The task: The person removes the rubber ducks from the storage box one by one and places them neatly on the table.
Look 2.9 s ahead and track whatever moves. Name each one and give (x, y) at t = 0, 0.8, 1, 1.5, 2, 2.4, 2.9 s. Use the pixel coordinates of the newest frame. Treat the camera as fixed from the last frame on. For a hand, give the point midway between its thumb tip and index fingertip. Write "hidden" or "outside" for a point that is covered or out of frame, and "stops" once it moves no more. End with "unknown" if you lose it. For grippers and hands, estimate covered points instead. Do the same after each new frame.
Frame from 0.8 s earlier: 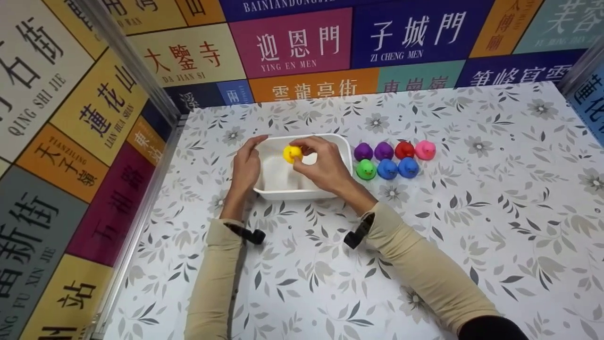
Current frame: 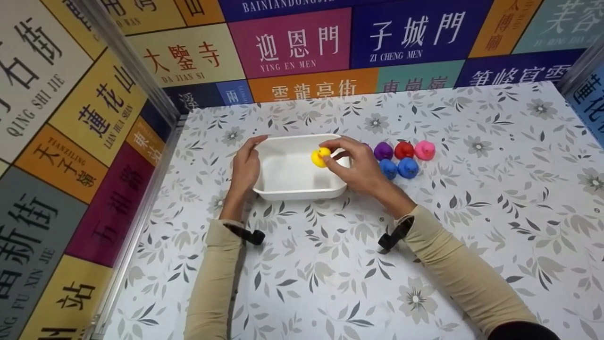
yellow rubber duck: (321, 158) (363, 157) (373, 157) (394, 157) (416, 156) (429, 161) (430, 168)
right hand: (327, 148) (372, 152) (382, 152) (404, 152) (426, 152) (438, 157) (439, 163)

